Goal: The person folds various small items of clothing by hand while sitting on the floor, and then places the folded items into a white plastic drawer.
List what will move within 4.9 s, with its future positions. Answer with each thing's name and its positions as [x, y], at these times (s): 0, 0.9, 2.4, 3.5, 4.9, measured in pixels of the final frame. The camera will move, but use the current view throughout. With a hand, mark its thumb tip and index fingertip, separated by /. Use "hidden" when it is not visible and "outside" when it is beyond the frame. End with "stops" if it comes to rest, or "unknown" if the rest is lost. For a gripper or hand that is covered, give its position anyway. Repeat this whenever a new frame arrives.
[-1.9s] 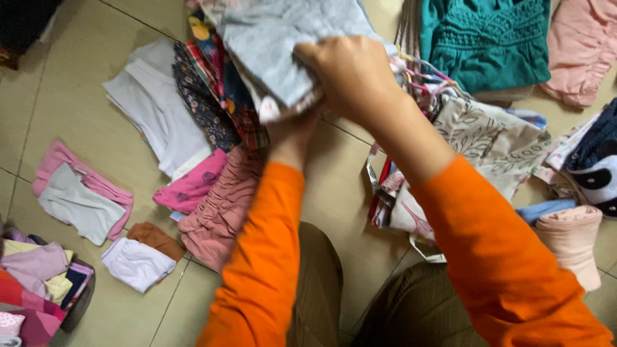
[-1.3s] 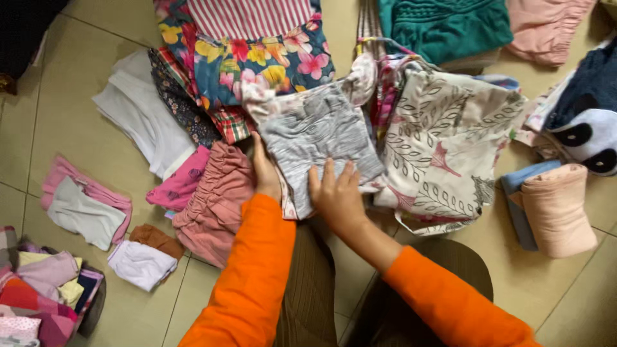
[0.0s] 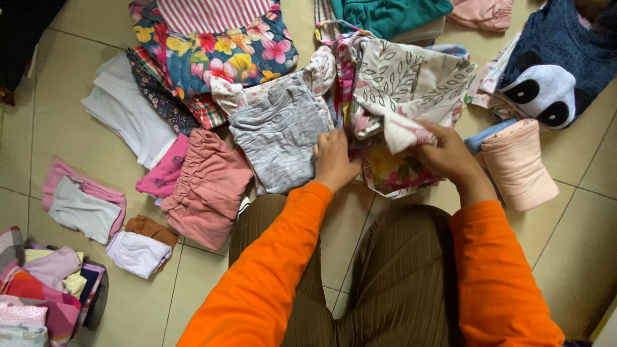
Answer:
floral dress with red striped bodice: [220, 40] [214, 33] [412, 99] [324, 98] [324, 98]
left hand: [355, 155]/[344, 134] [198, 76]/[189, 88] [385, 137]/[380, 127] [213, 64]/[186, 66] [270, 90]/[251, 85]
right hand: [412, 148]/[405, 126] [255, 64]/[231, 31] [466, 161]/[454, 143] [294, 60]/[305, 45] [339, 92]/[354, 59]

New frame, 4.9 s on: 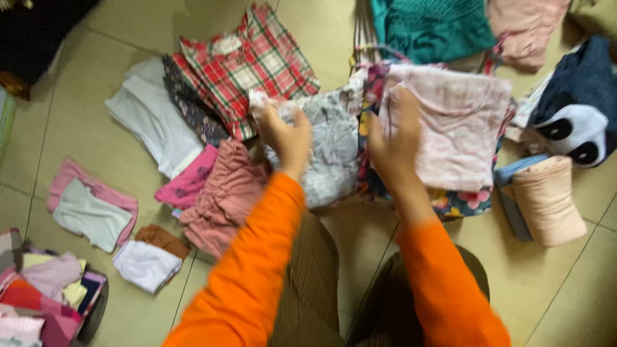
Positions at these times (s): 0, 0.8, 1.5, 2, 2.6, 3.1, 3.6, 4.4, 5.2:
light grey T-shirt: [326, 149] [326, 149] [326, 149] [326, 149] [326, 149] [326, 149] [326, 149] [326, 149] [301, 151]
red plaid top: [246, 69] [251, 36] [433, 133] [436, 130] [465, 134] [435, 136] [440, 133] stops
left hand: [298, 110]/[280, 103] [222, 31]/[198, 19] [400, 147]/[379, 147] [396, 154]/[373, 150] [437, 163]/[425, 148] [386, 152]/[349, 140] [312, 129]/[306, 131] [283, 152]/[258, 140] [283, 178]/[282, 194]
right hand: [376, 119]/[397, 89] [300, 30]/[308, 19] [453, 162]/[466, 172] [460, 158]/[478, 173] [480, 159]/[489, 161] [399, 177]/[438, 141] [370, 176]/[374, 153] [309, 202]/[296, 167] [323, 203]/[303, 179]

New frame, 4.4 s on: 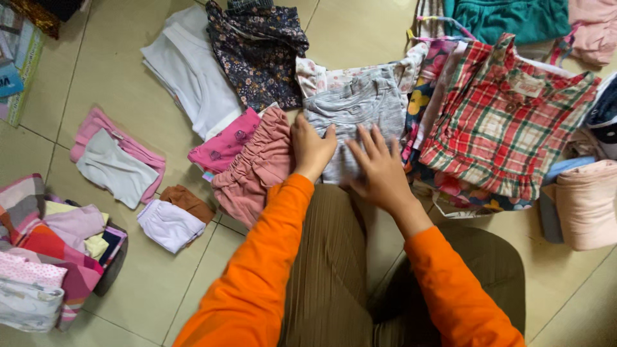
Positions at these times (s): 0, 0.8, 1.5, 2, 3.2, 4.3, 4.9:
light grey T-shirt: [355, 120] [353, 126] [356, 114] [340, 29] [360, 35] stops
white floral ruffle top: [342, 77] [342, 77] [342, 77] [342, 77] [359, 125] [511, 121] [537, 131]
left hand: [331, 126]/[307, 110] [327, 152]/[322, 168] [296, 142]/[310, 145] outside [301, 124]/[342, 115] [412, 97]/[428, 98] [461, 134]/[455, 125]
right hand: [353, 178]/[347, 141] [365, 181]/[349, 155] [389, 133]/[366, 109] [379, 43]/[355, 17] [370, 155]/[359, 134] [516, 194]/[515, 166] [502, 195]/[502, 154]

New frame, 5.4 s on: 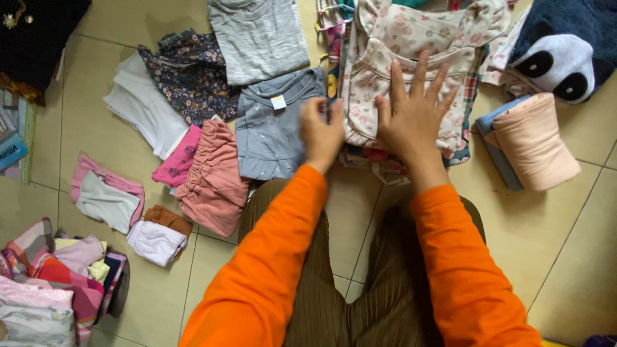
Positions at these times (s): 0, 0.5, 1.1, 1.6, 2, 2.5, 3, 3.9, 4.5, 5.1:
white floral ruffle top: [415, 77] [417, 84] [417, 84] [417, 84] [398, 56] [379, 28] [363, 5] outside hidden outside
blue-grey ruffled dress: [276, 125] [289, 123] [282, 111] [424, 57] [434, 73] [422, 78] [415, 91] [589, 95] hidden outside
floral dress with red striped bodice: [376, 156] [376, 156] [376, 156] [376, 156] [376, 156] [407, 162] [415, 178] outside outside hidden
left hand: [343, 102]/[326, 101] [285, 173]/[297, 136] [261, 123]/[268, 94] [411, 95]/[432, 67] [412, 103]/[395, 95] [388, 91]/[358, 94] [373, 111]/[351, 111] [478, 102]/[469, 64] unknown
right hand: [379, 100]/[392, 64] [315, 164]/[306, 144] [310, 115]/[304, 97] [494, 119]/[467, 92] [482, 98]/[488, 97] [449, 86]/[455, 91] [447, 107]/[448, 98] outside outside outside

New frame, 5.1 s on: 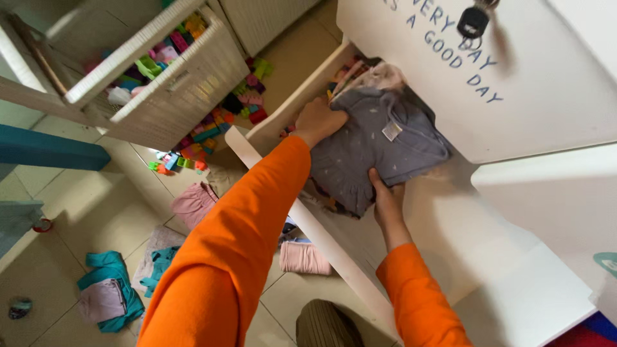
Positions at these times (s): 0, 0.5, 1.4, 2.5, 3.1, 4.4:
white floral ruffle top: [381, 75] [453, 149] hidden hidden hidden hidden
blue-grey ruffled dress: [376, 147] [385, 139] [355, 171] hidden hidden hidden
floral dress with red striped bodice: [328, 200] [359, 210] hidden hidden hidden hidden
left hand: [342, 119]/[330, 111] [413, 141]/[399, 78] [317, 226]/[299, 200] [222, 325]/[193, 339] [223, 327]/[196, 342] outside
right hand: [371, 169]/[386, 156] [427, 137]/[421, 136] [339, 215]/[387, 201] [244, 333]/[223, 285] [248, 334]/[228, 286] [234, 316]/[235, 303]

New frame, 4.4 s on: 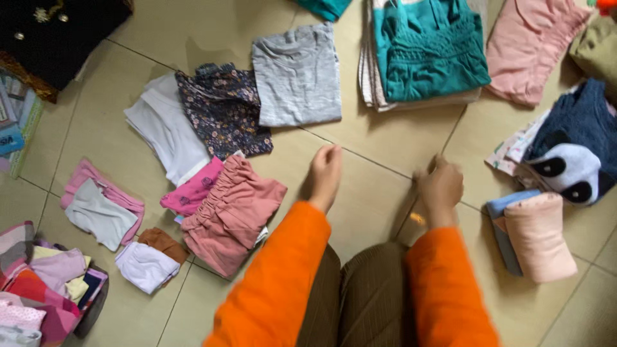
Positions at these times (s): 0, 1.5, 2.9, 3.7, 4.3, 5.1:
left hand: [337, 149]/[340, 150] [334, 203]/[314, 147] [331, 207]/[314, 152] [326, 206]/[313, 151] [311, 186]/[313, 149] [324, 206]/[316, 153]
right hand: [416, 173]/[431, 166] [404, 232]/[439, 188] [400, 234]/[439, 181] stops

